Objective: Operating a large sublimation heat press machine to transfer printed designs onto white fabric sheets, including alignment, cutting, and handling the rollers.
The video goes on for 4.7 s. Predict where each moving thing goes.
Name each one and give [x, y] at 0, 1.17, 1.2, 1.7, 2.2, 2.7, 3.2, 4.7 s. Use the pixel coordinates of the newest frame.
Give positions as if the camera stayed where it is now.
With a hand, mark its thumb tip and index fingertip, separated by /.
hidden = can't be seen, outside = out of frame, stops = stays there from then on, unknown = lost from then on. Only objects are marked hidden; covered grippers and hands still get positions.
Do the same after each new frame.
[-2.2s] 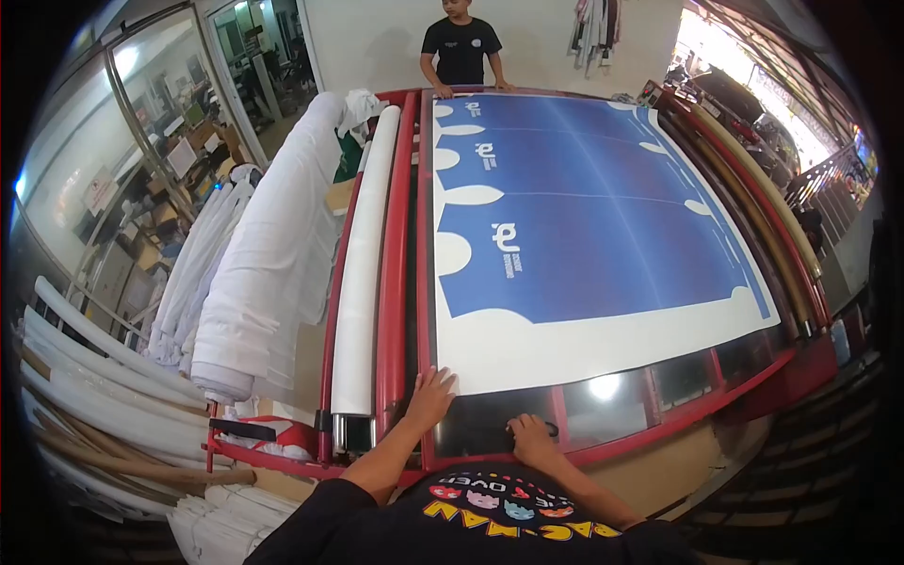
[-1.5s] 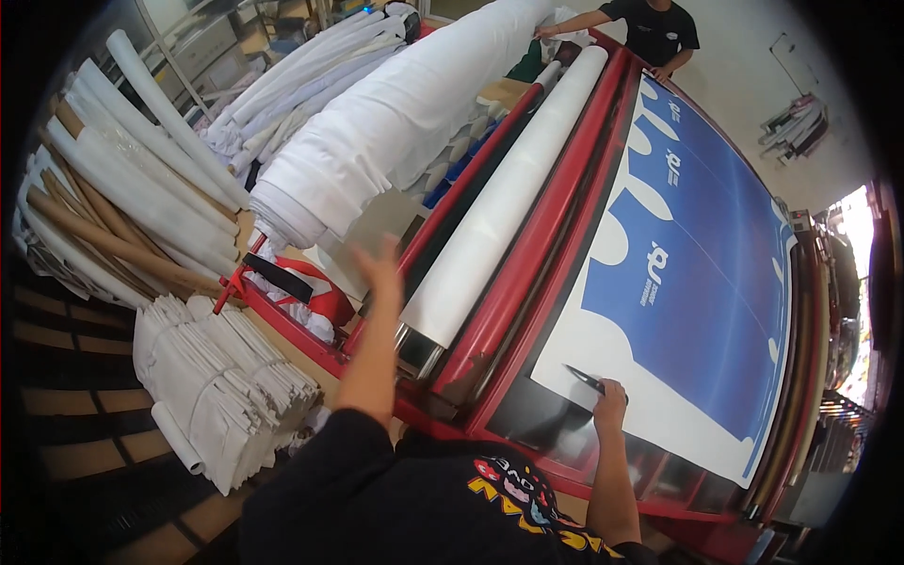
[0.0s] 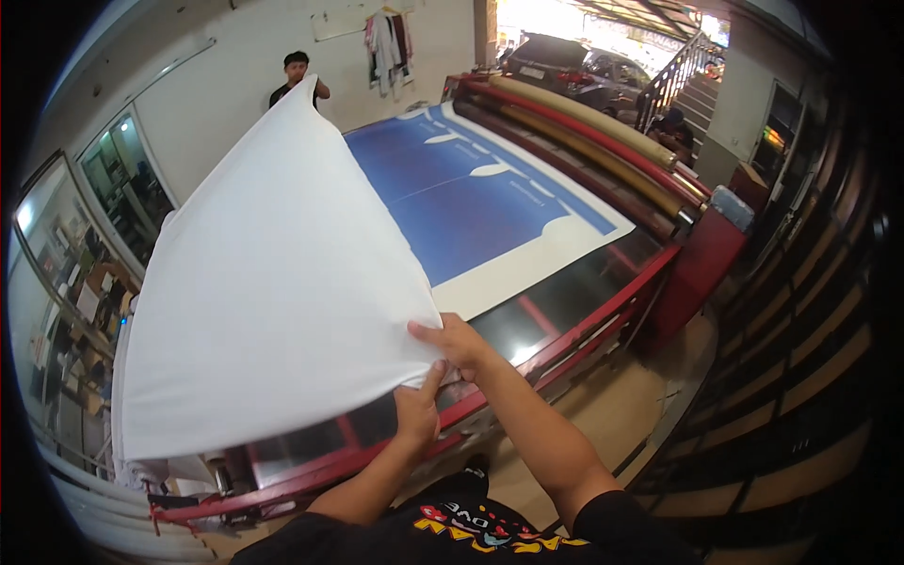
white fabric sheet: [275, 290] [447, 212] [451, 211] [462, 200] [436, 245] [449, 256] [444, 259] [443, 260]
left hand: [437, 366]/[423, 348] [423, 225]/[408, 228] [449, 211]/[430, 214] [506, 183]/[493, 185] [404, 325]/[401, 330] [422, 382]/[416, 392] [422, 390]/[400, 390] [428, 367]/[440, 379]
right hand: [418, 317]/[402, 325] [663, 161]/[654, 160] [665, 161]/[656, 161] [655, 189]/[649, 190] [631, 213]/[625, 217] [646, 232]/[646, 238] [638, 251]/[640, 257] [619, 240]/[622, 238]

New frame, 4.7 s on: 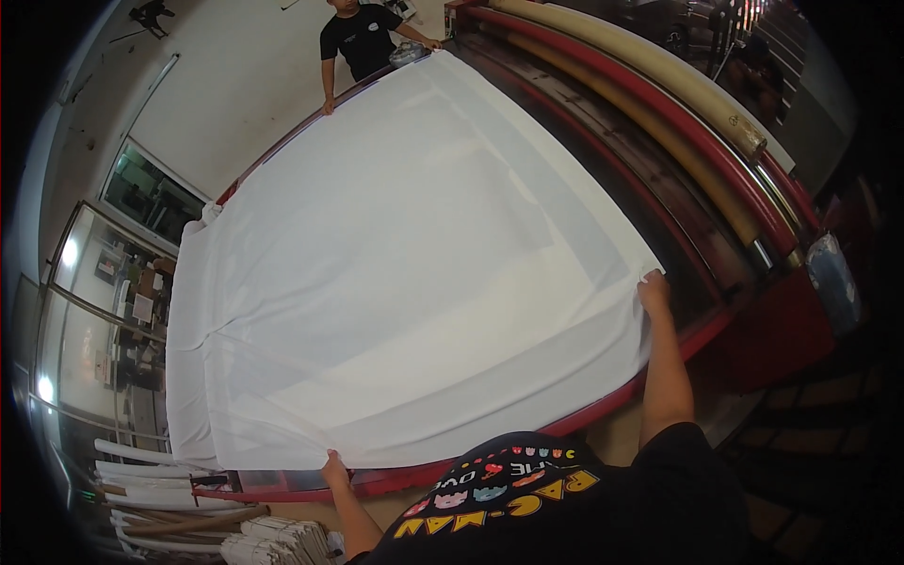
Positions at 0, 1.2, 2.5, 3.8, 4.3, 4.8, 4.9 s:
white fabric sheet: [417, 268] [429, 277] [437, 284] [309, 332] [289, 349] [244, 357] [246, 358]
left hand: [328, 448]/[342, 456] [365, 474]/[351, 462] [365, 481]/[361, 474] [350, 521]/[336, 509] [296, 527]/[282, 518] [242, 476]/[244, 473] [240, 468]/[244, 465]
right hand: [639, 282]/[648, 276] [646, 308]/[657, 301] [680, 322]/[688, 323] [381, 408]/[389, 378] [379, 401]/[398, 372] [320, 426]/[341, 408] [316, 427]/[338, 410]

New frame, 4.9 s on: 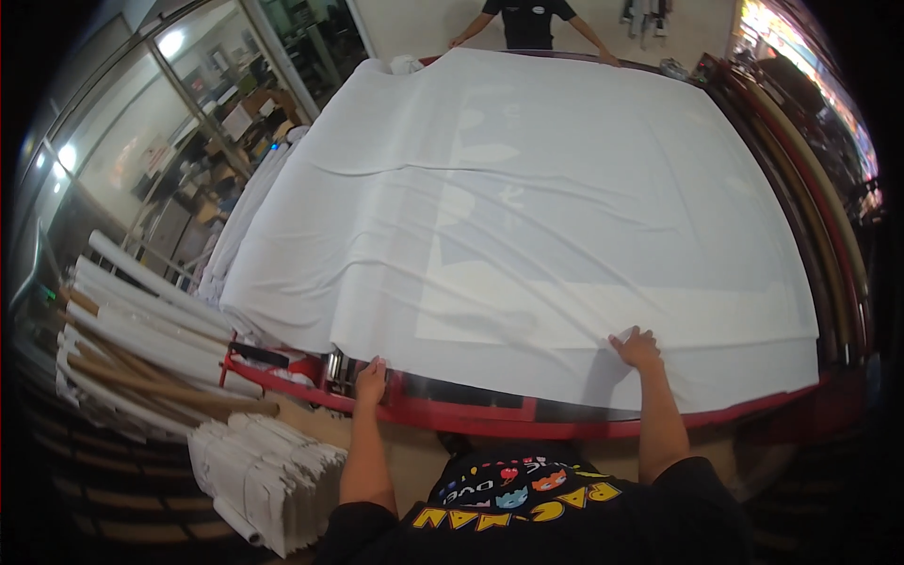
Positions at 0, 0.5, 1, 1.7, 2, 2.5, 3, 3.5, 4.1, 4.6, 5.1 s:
large scissors: hidden hidden hidden hidden hidden hidden hidden [463, 470] [421, 460] [412, 455] [400, 437]
white fabric sheet: [544, 219] [510, 211] [518, 218] [531, 231] [546, 239] [466, 225] [464, 238] [431, 254] [410, 272] [472, 272] [467, 281]
large white fabric roll: [290, 184] [290, 184] [290, 184] [290, 184] [290, 184] [290, 184] [290, 184] [290, 184] [278, 217] [283, 210] [283, 210]
left hand: [382, 362]/[379, 359] [357, 369]/[355, 359] [350, 404]/[348, 399] [417, 409]/[418, 400] [410, 379]/[412, 373] [423, 401]/[425, 400] [420, 405]/[427, 401] [295, 312]/[279, 297] [253, 310]/[254, 308] [389, 400]/[394, 395] [388, 400]/[393, 393]
right hand: [612, 341]/[639, 331] [617, 340]/[644, 327] [613, 342]/[641, 327] [606, 382]/[632, 367] [457, 413]/[457, 398] [511, 397]/[528, 382] [519, 397]/[532, 380] [450, 485]/[454, 483] [414, 469]/[415, 478] [406, 466]/[405, 476] [391, 450]/[394, 458]

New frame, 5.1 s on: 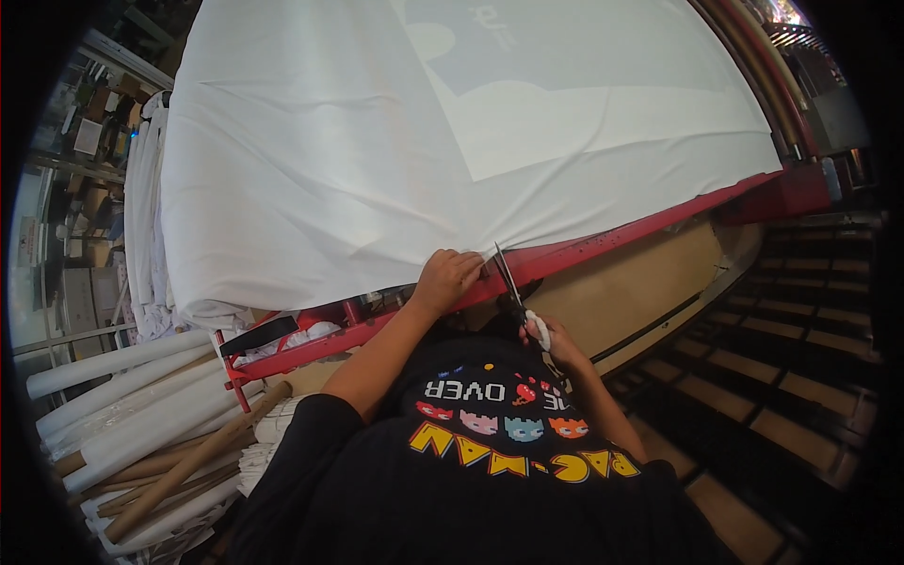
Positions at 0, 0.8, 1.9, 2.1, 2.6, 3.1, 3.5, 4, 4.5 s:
large scissors: [521, 307] [514, 291] [489, 222] [488, 209] [474, 171] [457, 133] [451, 115] [445, 104] [433, 78]
white fabric sheet: [480, 113] [485, 103] [492, 86] [492, 83] [487, 74] [489, 71] [489, 65] [495, 66] [505, 59]
left hand: [479, 274]/[481, 263] [481, 275]/[486, 266] [484, 264]/[490, 236] [483, 266]/[486, 243] [480, 265]/[494, 243] [489, 266]/[498, 243] [489, 265]/[499, 246] [488, 264]/[501, 252] [492, 271]/[509, 260]
right hand: [525, 325]/[525, 334] [510, 310]/[518, 320] [486, 232]/[498, 254] [480, 214]/[493, 237] [468, 179]/[485, 199] [449, 135]/[467, 157] [442, 114]/[459, 137] [439, 102]/[453, 126] [426, 74]/[442, 95]

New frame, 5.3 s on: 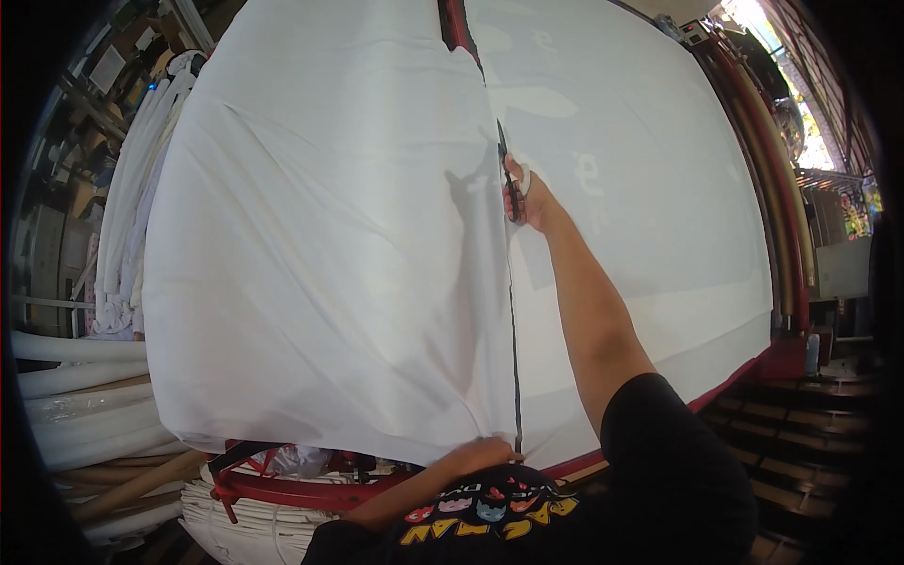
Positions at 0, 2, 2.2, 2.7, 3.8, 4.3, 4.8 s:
large scissors: [508, 175] [623, 487] [606, 504] [656, 483] [651, 371] stops
white fabric sheet: [600, 205] [655, 278] [665, 251] [670, 223] [771, 253] [730, 244] [730, 230]
blue printed transfer paper: [636, 184] [599, 193] [611, 184] [612, 164] [653, 143] [629, 176] [622, 170]
left hand: [510, 463]/[527, 455] [551, 342]/[519, 300] [512, 345]/[466, 324] [488, 347]/[472, 331] [755, 332]/[750, 327] [729, 334]/[726, 333] [747, 302]/[745, 301]
right hand: [504, 158]/[511, 189] [612, 488]/[608, 493] [594, 511]/[592, 516] [646, 498]/[645, 496] [686, 405]/[692, 388] [722, 412]/[722, 408] [747, 377]/[747, 373]

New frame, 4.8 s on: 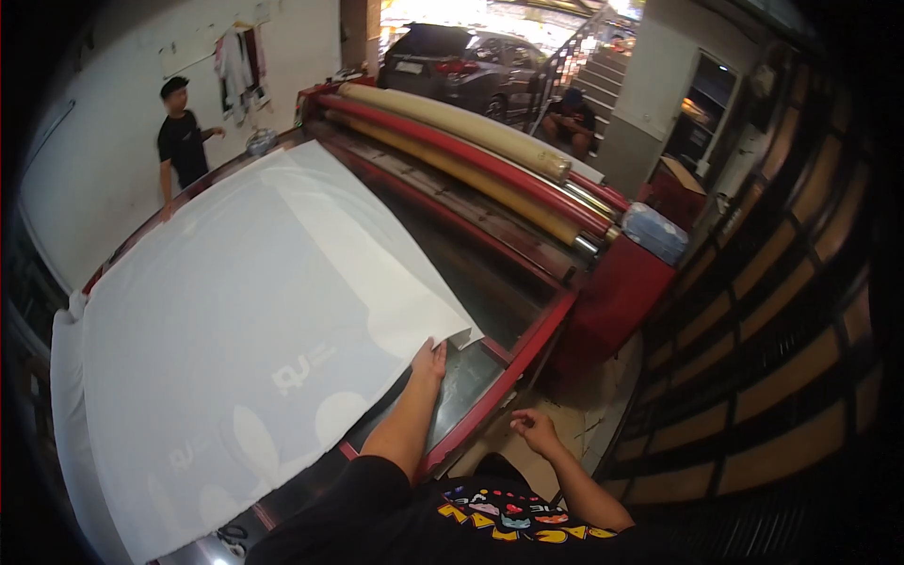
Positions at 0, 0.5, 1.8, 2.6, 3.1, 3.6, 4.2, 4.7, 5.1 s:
white fabric sheet: [261, 332] [276, 298] [258, 320] [246, 331] [235, 330] [230, 332] [252, 327] [245, 326] [230, 332]
blue printed transfer paper: [261, 332] [276, 298] [258, 320] [246, 331] [235, 330] [230, 332] [252, 327] [245, 326] [230, 332]
left hand: [429, 336]/[431, 335] [410, 388]/[402, 377] [287, 470]/[257, 463] [252, 486]/[239, 475] [253, 490]/[236, 478] [255, 490]/[235, 477] [259, 477]/[238, 465] [267, 477]/[248, 465] [326, 448]/[305, 436]
right hand: [512, 424]/[514, 416] [475, 307]/[483, 297] [460, 309]/[462, 310] [450, 338]/[455, 333] [451, 333]/[454, 335] [455, 331]/[457, 333] [459, 328]/[464, 332] [462, 327]/[466, 327] [453, 327]/[461, 326]

